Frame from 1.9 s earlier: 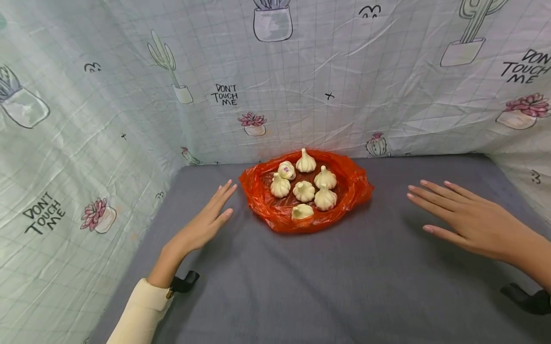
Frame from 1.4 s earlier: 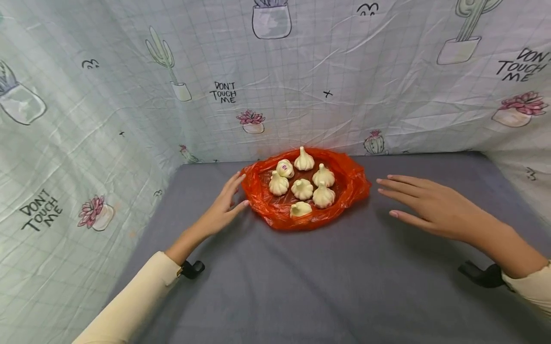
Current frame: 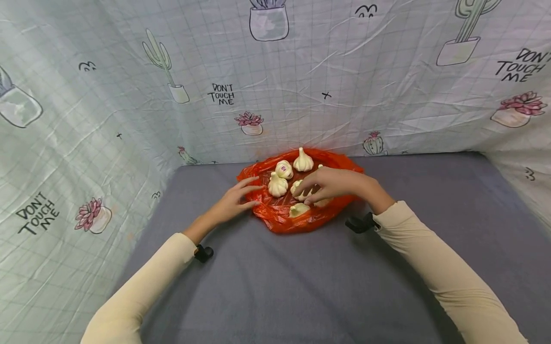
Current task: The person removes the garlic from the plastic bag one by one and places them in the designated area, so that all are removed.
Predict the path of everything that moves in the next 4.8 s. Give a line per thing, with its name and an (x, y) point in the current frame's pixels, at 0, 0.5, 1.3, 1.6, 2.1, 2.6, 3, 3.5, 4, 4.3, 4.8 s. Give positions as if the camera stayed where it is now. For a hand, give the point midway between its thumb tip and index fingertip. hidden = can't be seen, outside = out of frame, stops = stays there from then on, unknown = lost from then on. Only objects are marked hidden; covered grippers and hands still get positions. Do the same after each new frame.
white garlic bulb: (299, 210) (299, 210) (299, 210) (300, 211) (299, 210) (300, 211) (300, 212) (308, 207) (323, 200) (344, 196) (370, 190)
right hand: (298, 202) (287, 206) (291, 210) (294, 209) (294, 208) (297, 208) (296, 211) (304, 203) (322, 195) (342, 192) (368, 185)

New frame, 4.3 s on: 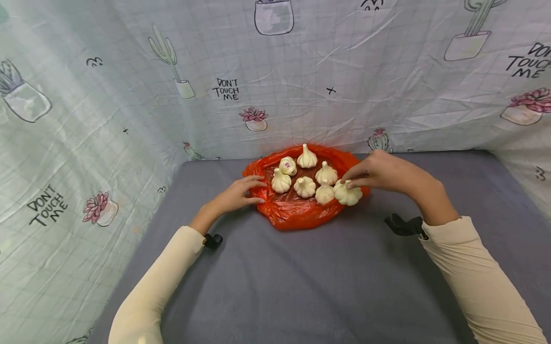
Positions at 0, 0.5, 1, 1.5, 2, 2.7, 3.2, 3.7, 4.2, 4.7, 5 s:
white garlic bulb: (348, 193) (376, 187) (393, 172) (401, 168) (400, 164) (396, 168) (403, 165) stops
right hand: (345, 188) (372, 182) (391, 166) (395, 158) (394, 154) (391, 158) (393, 153) (372, 152) (352, 157) (330, 160) (325, 162)

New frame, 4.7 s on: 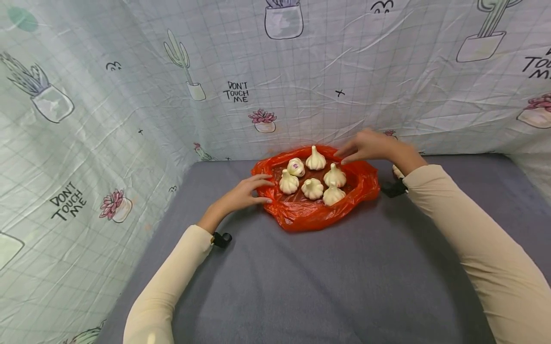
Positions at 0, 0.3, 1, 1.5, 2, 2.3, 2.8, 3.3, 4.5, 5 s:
white garlic bulb: (335, 177) (335, 177) (335, 177) (334, 179) (336, 177) (337, 173) (339, 170) (347, 167) (378, 166) (389, 167)
right hand: (339, 161) (333, 164) (330, 170) (329, 171) (331, 170) (334, 166) (337, 164) (346, 161) (380, 161) (393, 160)

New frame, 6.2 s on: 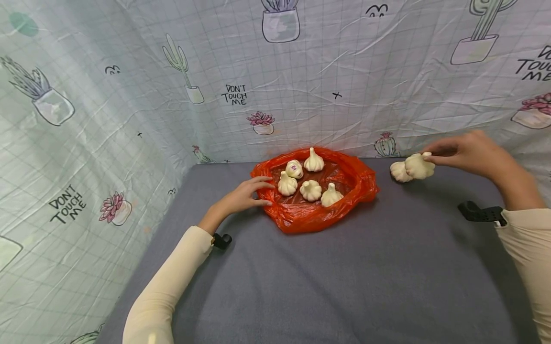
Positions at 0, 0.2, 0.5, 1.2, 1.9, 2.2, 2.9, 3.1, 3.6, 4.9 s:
white garlic bulb: (419, 166) (425, 166) (431, 166) (435, 166) (429, 170) (429, 171) (425, 172) (424, 171) (431, 171) (431, 171)
right hand: (426, 158) (432, 158) (438, 157) (441, 156) (433, 160) (435, 161) (429, 162) (427, 161) (418, 152) (351, 169)

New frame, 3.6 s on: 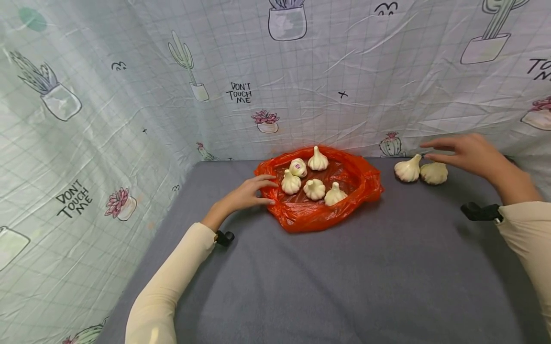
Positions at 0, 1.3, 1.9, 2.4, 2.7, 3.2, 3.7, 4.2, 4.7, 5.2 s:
white garlic bulb: (335, 195) (335, 195) (335, 195) (335, 195) (335, 195) (335, 195) (336, 191) (336, 186) (342, 186) (351, 185)
right hand: (424, 153) (357, 170) (345, 174) (336, 181) (334, 186) (335, 188) (333, 183) (335, 178) (338, 175) (348, 176)

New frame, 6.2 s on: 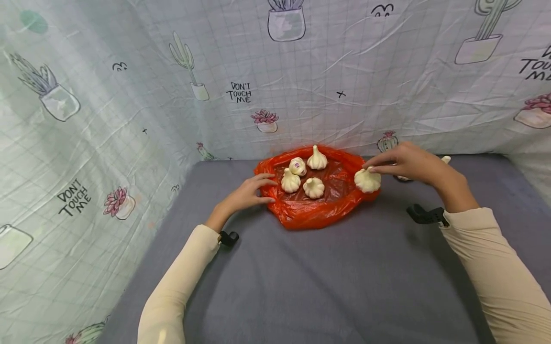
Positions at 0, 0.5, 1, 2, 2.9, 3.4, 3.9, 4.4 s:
white garlic bulb: (368, 180) (377, 179) (384, 178) (402, 178) (423, 182) (438, 183) (453, 189) (463, 185)
right hand: (368, 172) (378, 170) (388, 169) (408, 170) (430, 174) (446, 173) (458, 175) (467, 170)

